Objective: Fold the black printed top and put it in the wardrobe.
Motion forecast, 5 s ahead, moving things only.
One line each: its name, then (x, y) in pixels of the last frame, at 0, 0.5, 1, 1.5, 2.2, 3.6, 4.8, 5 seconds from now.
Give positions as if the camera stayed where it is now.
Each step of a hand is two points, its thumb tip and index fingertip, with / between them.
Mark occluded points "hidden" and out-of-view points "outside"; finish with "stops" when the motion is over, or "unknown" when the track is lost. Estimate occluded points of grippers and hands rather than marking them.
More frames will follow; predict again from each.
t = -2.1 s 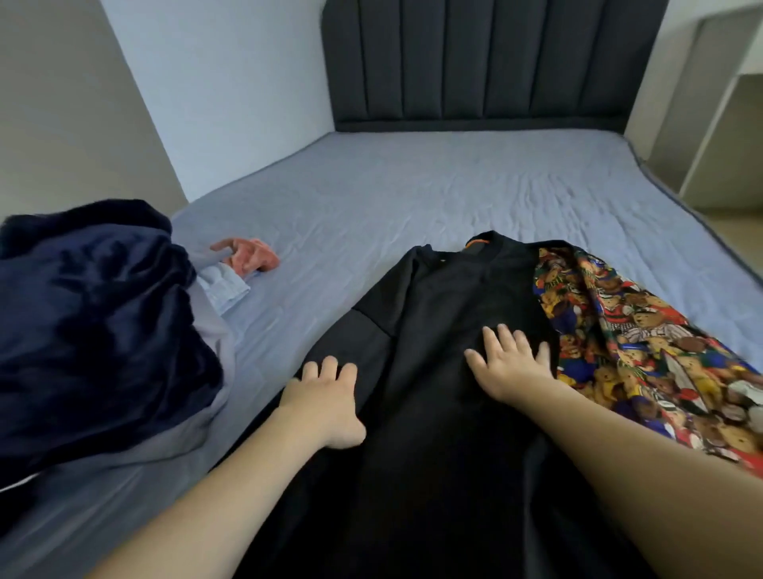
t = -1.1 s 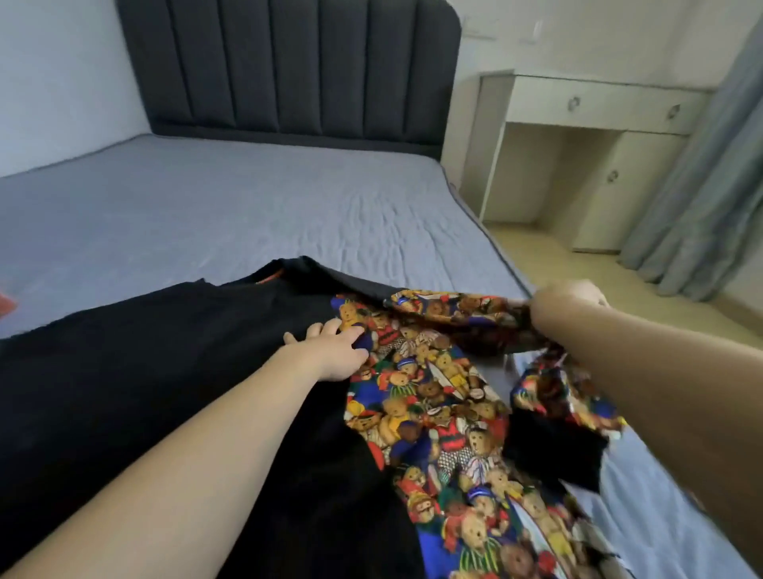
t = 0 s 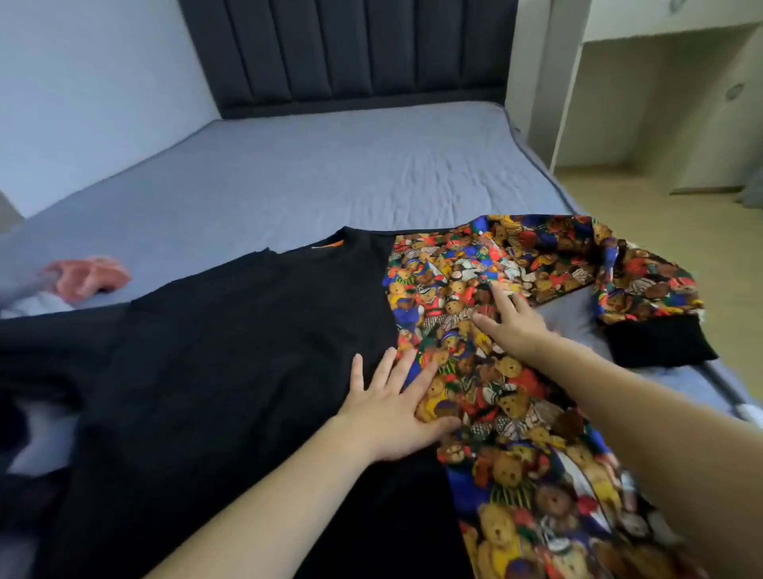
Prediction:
black top with teddy bear print: (328, 388) (321, 440) (319, 467) (305, 524) (282, 520) (152, 486) (157, 414) (167, 409)
left hand: (460, 420)/(434, 358) outside/(487, 578) (167, 531)/(131, 503) outside outside outside outside outside
right hand: (468, 311)/(493, 286) (582, 475)/(607, 506) (359, 436)/(362, 382) (297, 505)/(311, 440) (314, 534)/(336, 464) (83, 441)/(112, 428) (131, 331)/(145, 320) (119, 322)/(126, 309)

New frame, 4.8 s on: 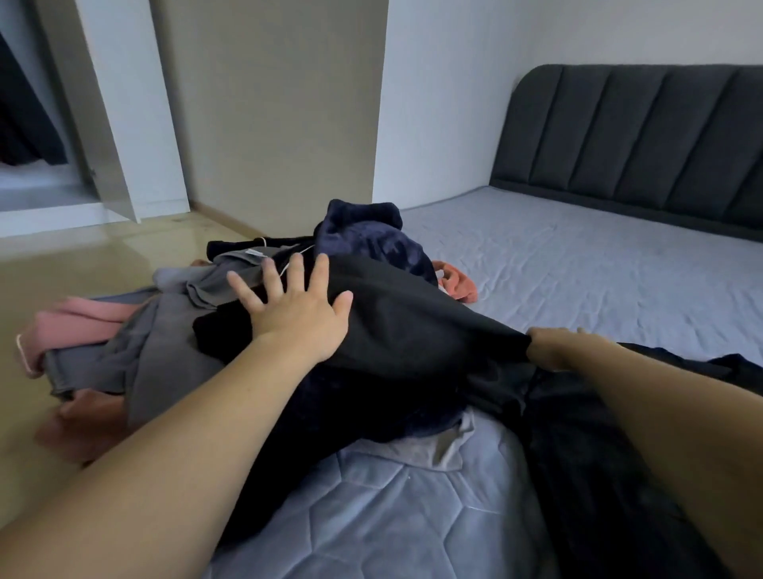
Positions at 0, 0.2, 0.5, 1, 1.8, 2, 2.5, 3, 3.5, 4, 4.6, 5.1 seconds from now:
black top with teddy bear print: (632, 466) (638, 465) (664, 464) (656, 456) (683, 509) (745, 546) outside (725, 520) (657, 473) (736, 502) (695, 517) (743, 533)
left hand: (343, 285)/(319, 250) (406, 287)/(399, 257) (450, 289)/(440, 284) (448, 272)/(444, 259) (535, 387)/(517, 355) (691, 448)/(655, 412) outside (713, 451)/(663, 407) (618, 346)/(602, 330) (661, 402)/(667, 393) (620, 391)/(579, 362) (731, 401)/(694, 371)
right hand: (533, 356)/(526, 348) (527, 344)/(514, 332) (561, 363)/(548, 346) (559, 317)/(569, 314) (751, 459)/(741, 425) outside outside outside (729, 375)/(735, 357) outside outside outside

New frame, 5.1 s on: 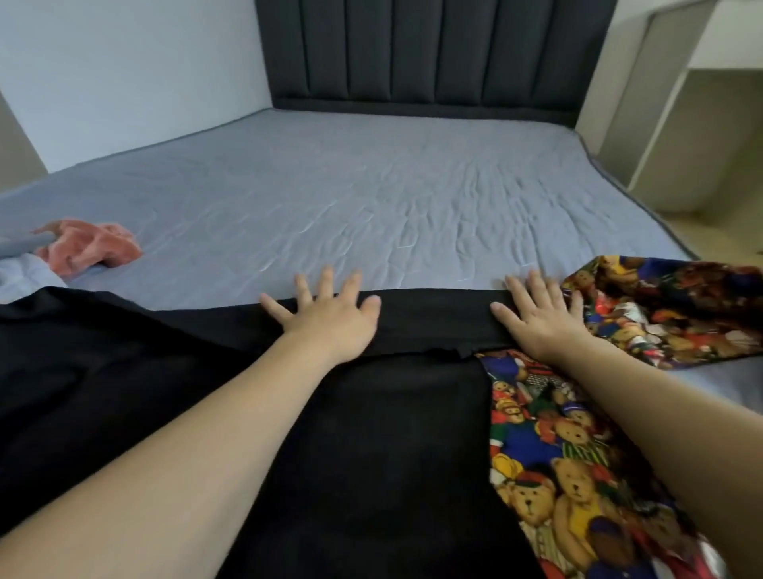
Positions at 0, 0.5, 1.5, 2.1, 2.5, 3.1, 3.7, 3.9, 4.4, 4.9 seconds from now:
black top with teddy bear print: (405, 430) (426, 425) (442, 455) (411, 440) (422, 437) (424, 426) (427, 428) (425, 422) stops
left hand: (370, 298)/(352, 273) (401, 336)/(379, 303) (433, 269)/(425, 281) (302, 302)/(303, 306) (442, 293)/(438, 262) (427, 347)/(404, 304) (419, 348)/(394, 306) (412, 353)/(379, 319) (477, 286)/(457, 310) (436, 297)/(412, 297)
right hand: (497, 305)/(507, 275) (669, 305)/(694, 235) (677, 290)/(679, 278) (618, 355)/(620, 333) (643, 363)/(641, 313) (532, 226)/(532, 209) (539, 252)/(567, 284) (534, 281)/(547, 273) (543, 283)/(558, 309) (530, 282)/(548, 251)

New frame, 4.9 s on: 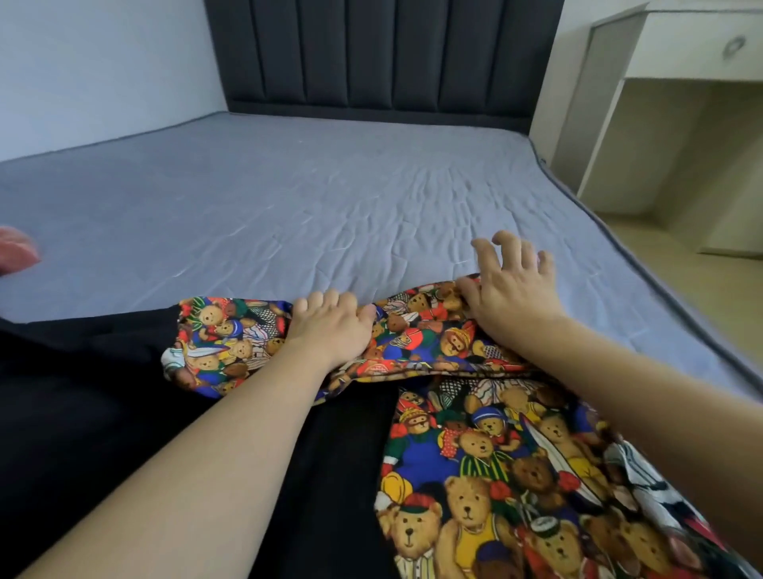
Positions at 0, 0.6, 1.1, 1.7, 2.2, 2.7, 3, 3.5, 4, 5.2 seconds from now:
black top with teddy bear print: (352, 436) (335, 467) (235, 518) outside outside outside (292, 490) (307, 457) (286, 453) (296, 476)
left hand: (368, 301)/(347, 301) (348, 391)/(318, 318) (145, 434)/(160, 366) unknown
right hand: (460, 283)/(480, 251) (400, 337)/(424, 299) (345, 358)/(395, 333) outside unknown

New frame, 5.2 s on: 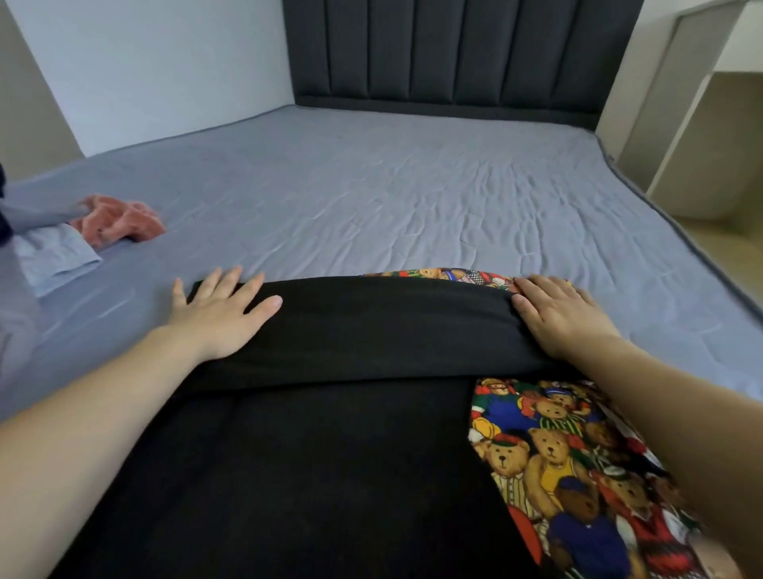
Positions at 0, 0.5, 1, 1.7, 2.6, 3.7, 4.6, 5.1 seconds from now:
black top with teddy bear print: (376, 424) (388, 455) outside outside (445, 394) (392, 363) (356, 365) (241, 320)
left hand: (276, 299)/(259, 275) (386, 352)/(364, 312) unknown
right hand: (516, 297)/(517, 278) (515, 378)/(520, 336) (546, 544)/(549, 460) outside (628, 282)/(645, 272) (552, 277)/(579, 272) (334, 285)/(373, 277) (182, 194)/(199, 200)

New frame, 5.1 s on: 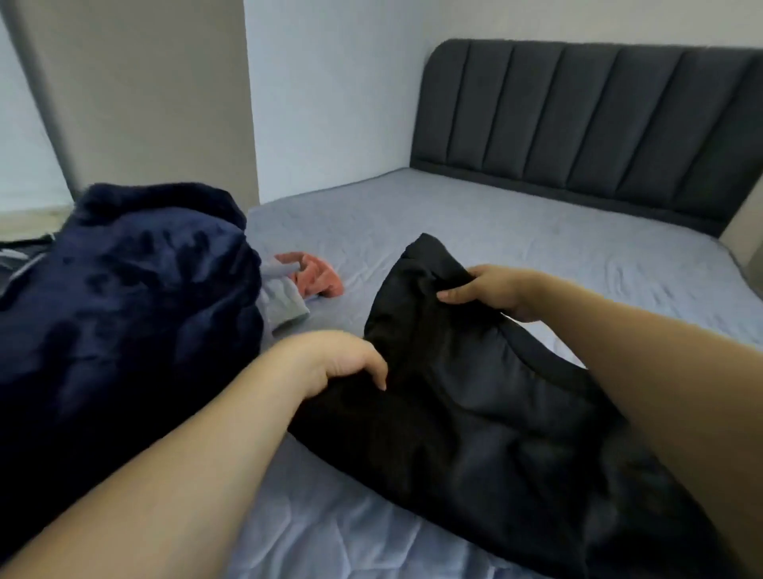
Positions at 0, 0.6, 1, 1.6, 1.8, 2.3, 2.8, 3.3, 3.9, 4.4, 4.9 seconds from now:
black top with teddy bear print: (489, 430) outside outside outside outside (499, 567) (525, 566) (495, 576) (509, 569) outside outside
right hand: (435, 303)/(434, 304) outside outside outside (578, 402)/(573, 414) (494, 416)/(486, 406) (548, 421)/(563, 411) (528, 393)/(545, 414) (522, 401)/(531, 427) (587, 435)/(606, 445) (600, 518)/(581, 481)

